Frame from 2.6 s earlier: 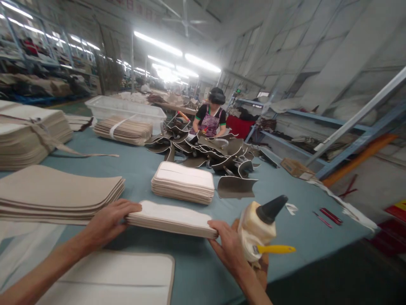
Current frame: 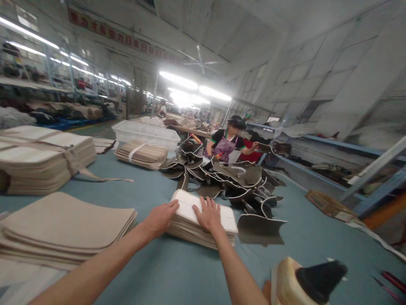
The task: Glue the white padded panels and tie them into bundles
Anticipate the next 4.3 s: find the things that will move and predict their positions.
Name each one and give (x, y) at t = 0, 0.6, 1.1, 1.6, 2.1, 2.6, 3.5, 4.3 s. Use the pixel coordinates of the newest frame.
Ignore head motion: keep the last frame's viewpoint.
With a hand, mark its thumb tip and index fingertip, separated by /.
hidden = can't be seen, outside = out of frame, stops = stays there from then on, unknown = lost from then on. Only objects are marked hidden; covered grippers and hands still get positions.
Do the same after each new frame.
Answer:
stack of beige-backed padded panels: (70, 222) (70, 222) (86, 230) (82, 233) (88, 231) (102, 226) (203, 280) (198, 269)
left hand: (170, 216)/(184, 207) (61, 229)/(70, 211) (50, 213)/(44, 209) (54, 210)/(45, 213) (66, 199)/(59, 198) (76, 201)/(84, 201) (151, 271)/(160, 255) (164, 257)/(161, 244)
right hand: (196, 206)/(202, 197) (198, 206)/(207, 196) (130, 223)/(136, 232) (123, 230)/(128, 238) (129, 231)/(134, 237) (139, 232)/(138, 231) outside/(253, 291) (233, 297)/(237, 281)

